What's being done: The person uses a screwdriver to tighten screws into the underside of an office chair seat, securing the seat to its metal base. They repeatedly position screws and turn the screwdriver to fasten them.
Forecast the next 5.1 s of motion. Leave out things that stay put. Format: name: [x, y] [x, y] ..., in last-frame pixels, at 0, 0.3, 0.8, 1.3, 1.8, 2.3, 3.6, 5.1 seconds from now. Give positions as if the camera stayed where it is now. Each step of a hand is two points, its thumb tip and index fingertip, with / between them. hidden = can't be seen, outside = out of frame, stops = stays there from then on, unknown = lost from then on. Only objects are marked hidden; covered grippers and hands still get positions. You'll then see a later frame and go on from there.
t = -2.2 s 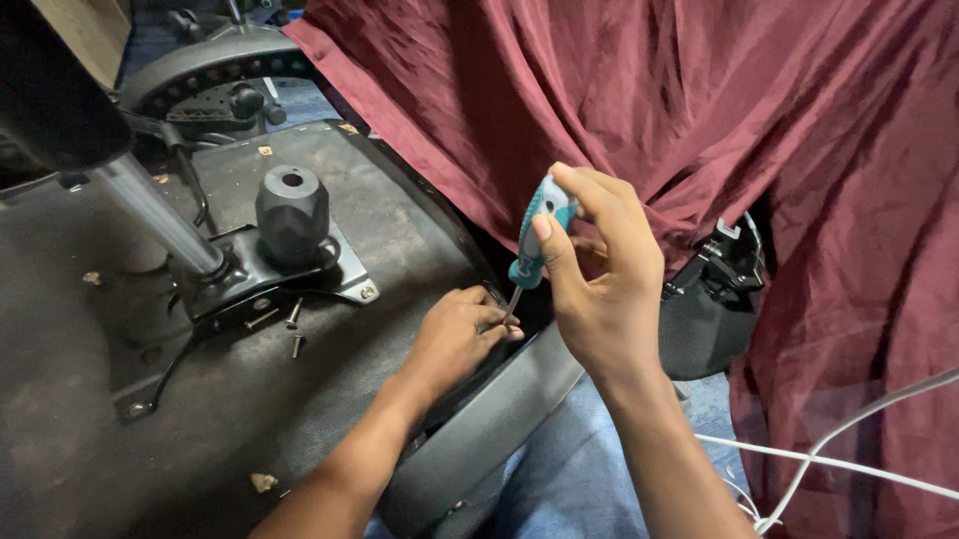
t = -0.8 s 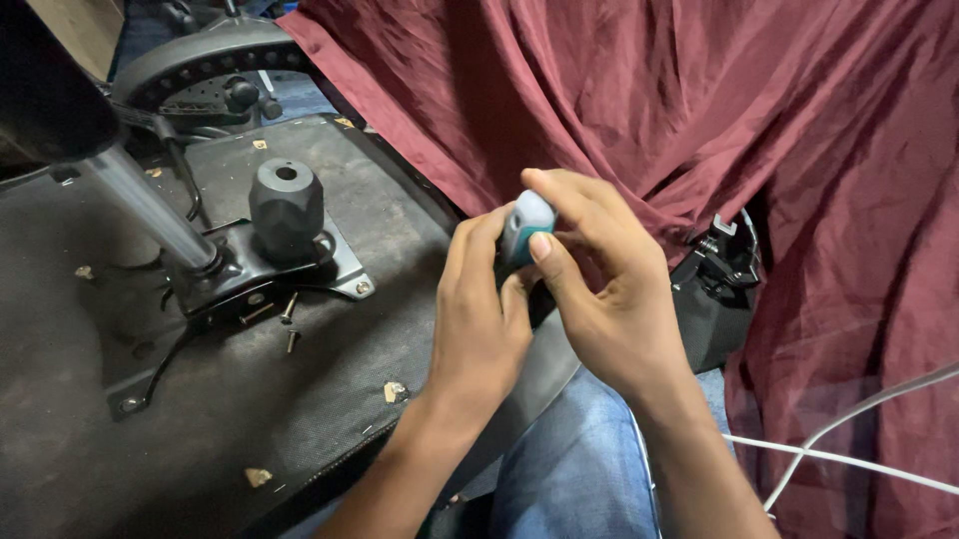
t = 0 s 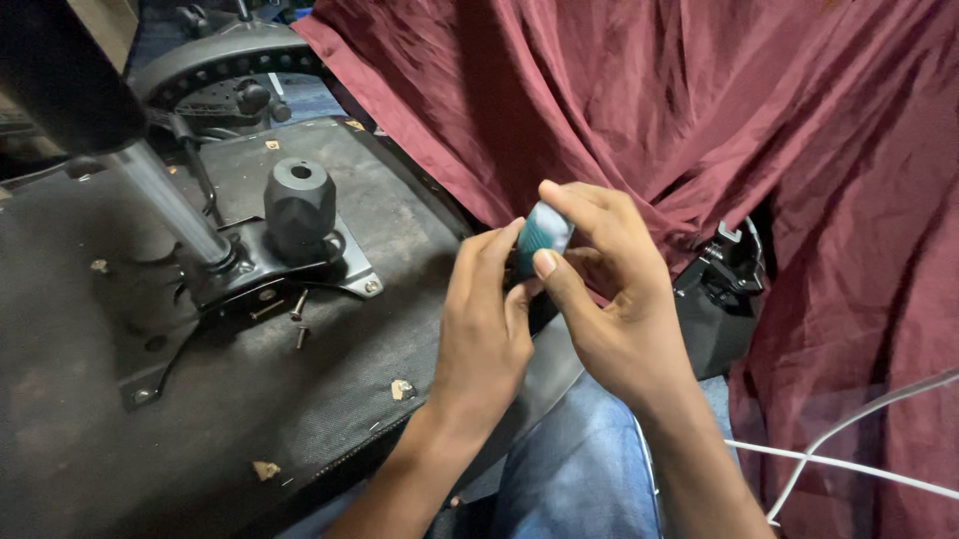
teal and grey screwdriver: [538, 247] [522, 260] [522, 251] [520, 249] [575, 241] [654, 255] [584, 230] [524, 255]
left hand: [525, 288]/[520, 218] [539, 286]/[513, 219] [522, 287]/[507, 214] [527, 282]/[508, 206] [566, 282]/[570, 204] [643, 278]/[656, 227] [581, 255]/[586, 193] [496, 326]/[506, 323]
right hand: [543, 263]/[551, 206] [510, 261]/[526, 204] [521, 267]/[527, 205] [525, 271]/[536, 203] [578, 246]/[601, 194] [660, 246]/[674, 211] [591, 230]/[610, 173] [538, 226]/[563, 180]

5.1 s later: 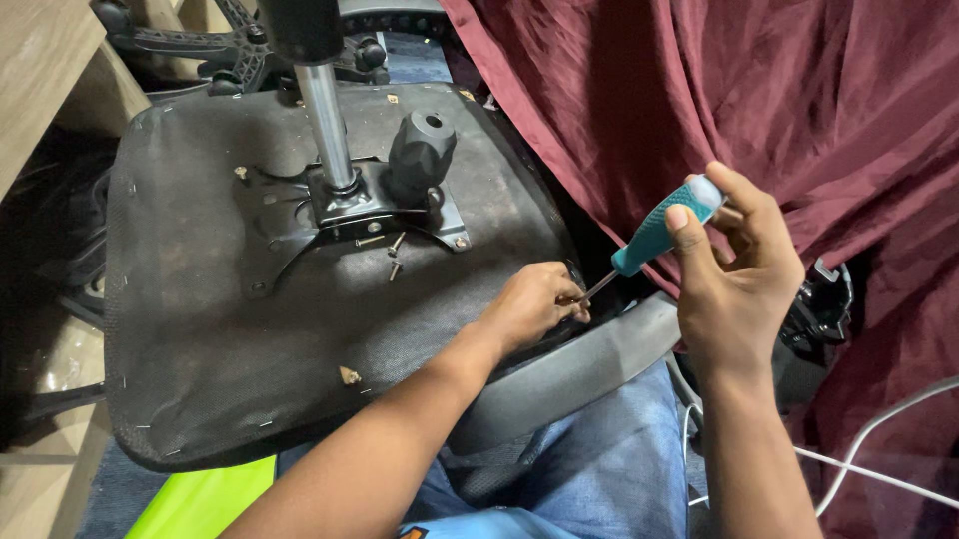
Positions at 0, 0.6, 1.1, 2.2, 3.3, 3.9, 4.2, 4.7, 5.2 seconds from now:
teal and grey screwdriver: [652, 237] [658, 235] [656, 233] [662, 234] [674, 234] [665, 215] [661, 214] [649, 226] [664, 228]
left hand: [577, 308]/[587, 307] [581, 307]/[587, 306] [585, 311]/[586, 304] [661, 261]/[663, 191] [663, 253]/[664, 191] [636, 248]/[652, 180] [637, 250]/[651, 185] [647, 247]/[650, 184] [654, 256]/[665, 188]
right hand: [675, 211]/[712, 170] [686, 216]/[723, 175] [673, 203]/[710, 158] [656, 217]/[695, 161] [658, 230]/[707, 175] [656, 231]/[705, 172] [669, 230]/[709, 181] [625, 231]/[681, 189] [647, 233]/[700, 180]

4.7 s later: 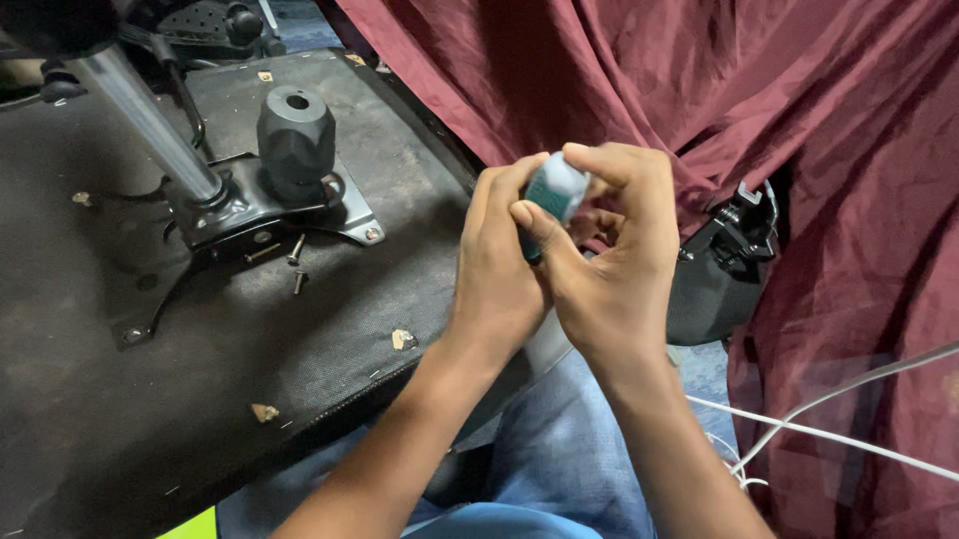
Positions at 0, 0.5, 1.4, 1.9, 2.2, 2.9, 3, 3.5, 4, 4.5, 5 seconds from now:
right hand: [526, 208]/[575, 152] [549, 206]/[592, 140] [540, 198]/[569, 135] [555, 218]/[575, 140] [544, 196]/[565, 135] [542, 195]/[572, 120] [547, 205]/[572, 135] [557, 214]/[576, 144] [562, 207]/[578, 141] [544, 207]/[563, 138] [536, 203]/[568, 135]

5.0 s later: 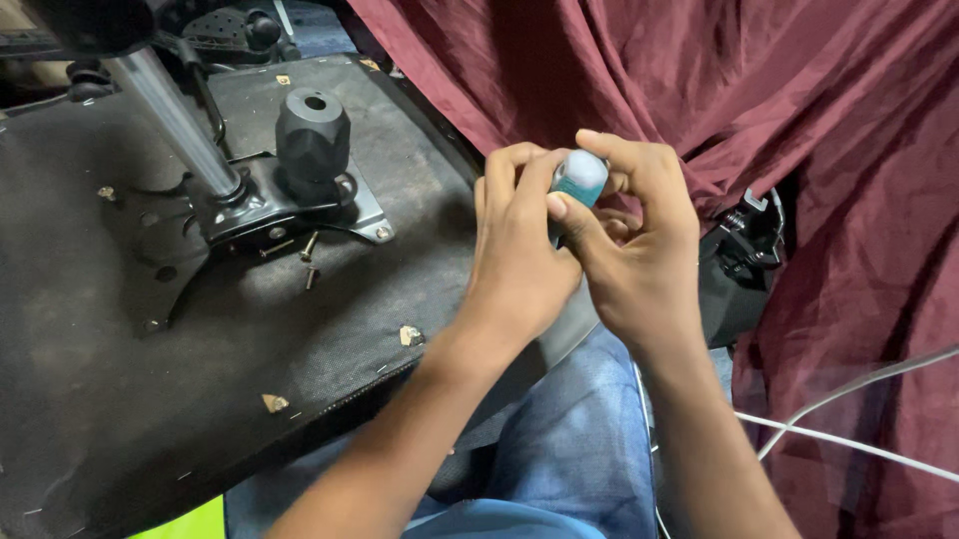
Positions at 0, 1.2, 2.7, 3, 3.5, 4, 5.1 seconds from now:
teal and grey screwdriver: [574, 187] [588, 189] [593, 189] [556, 194] [548, 196] [565, 189] [559, 190]
left hand: [577, 220]/[569, 154] [588, 245]/[580, 148] [568, 237]/[579, 160] [578, 217]/[558, 157] [569, 222]/[550, 148] [587, 217]/[562, 119] [579, 213]/[561, 153]
right hand: [548, 199]/[581, 133] [567, 197]/[593, 141] [560, 194]/[601, 147] [540, 198]/[561, 145] [539, 192]/[551, 146] [571, 187]/[578, 142] [563, 180]/[572, 141]

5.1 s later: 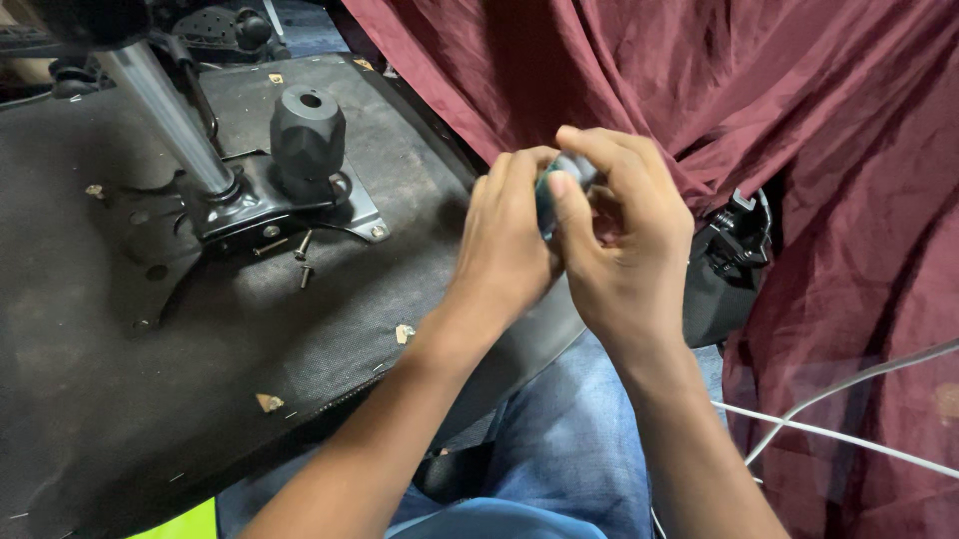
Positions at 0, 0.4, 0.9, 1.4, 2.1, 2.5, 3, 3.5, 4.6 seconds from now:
teal and grey screwdriver: [556, 189] [567, 189] [560, 201] [566, 218] [571, 211] [568, 212] [591, 190] [592, 197] [555, 194]
left hand: [575, 212]/[557, 152] [569, 207]/[553, 156] [568, 238]/[562, 179] [515, 294]/[516, 273] [510, 291]/[521, 272] [568, 262]/[564, 202] [570, 238]/[578, 146] [578, 245]/[578, 135] [574, 227]/[539, 187]
right hand: [561, 179]/[570, 139] [552, 190]/[580, 140] [570, 193]/[578, 149] [587, 188]/[590, 133] [583, 198]/[597, 137] [582, 175]/[597, 139] [573, 198]/[611, 144] [563, 193]/[600, 155] [538, 198]/[561, 146]

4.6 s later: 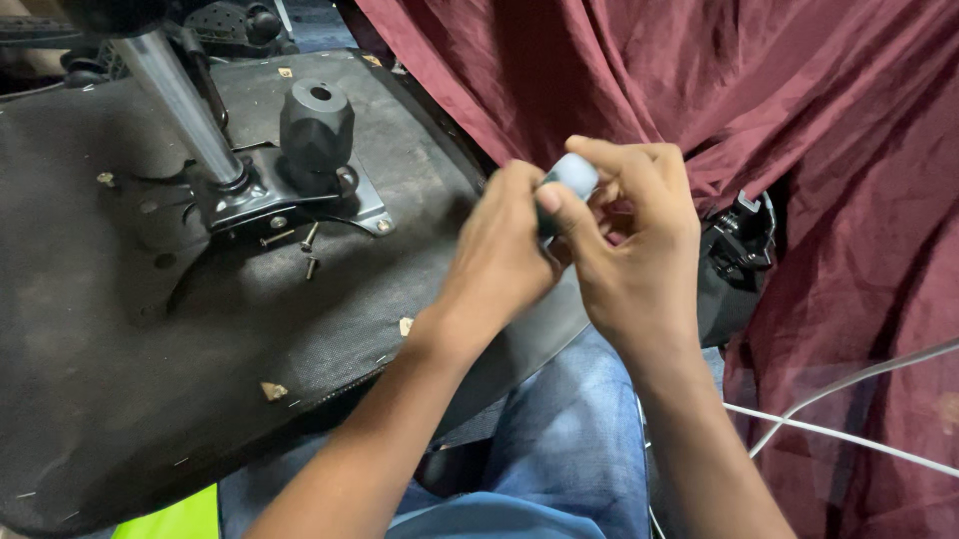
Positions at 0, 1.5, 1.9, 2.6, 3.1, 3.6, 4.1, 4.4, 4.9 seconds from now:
teal and grey screwdriver: [562, 189] [559, 186] [572, 181] [561, 186] [548, 200] [563, 197] [571, 187] [589, 190] [593, 185]
left hand: [580, 222]/[545, 182] [586, 209]/[575, 136] [586, 209]/[584, 151] [575, 221]/[567, 163] [575, 217]/[554, 167] [575, 229]/[580, 163] [580, 216]/[581, 146] [594, 242]/[585, 135] [590, 239]/[591, 157]
right hand: [545, 192]/[569, 140] [564, 183]/[571, 137] [556, 170]/[586, 112] [556, 182]/[565, 130] [520, 209]/[537, 154] [543, 195]/[557, 146] [565, 189]/[586, 145] [561, 175]/[584, 141] [605, 180]/[615, 138]

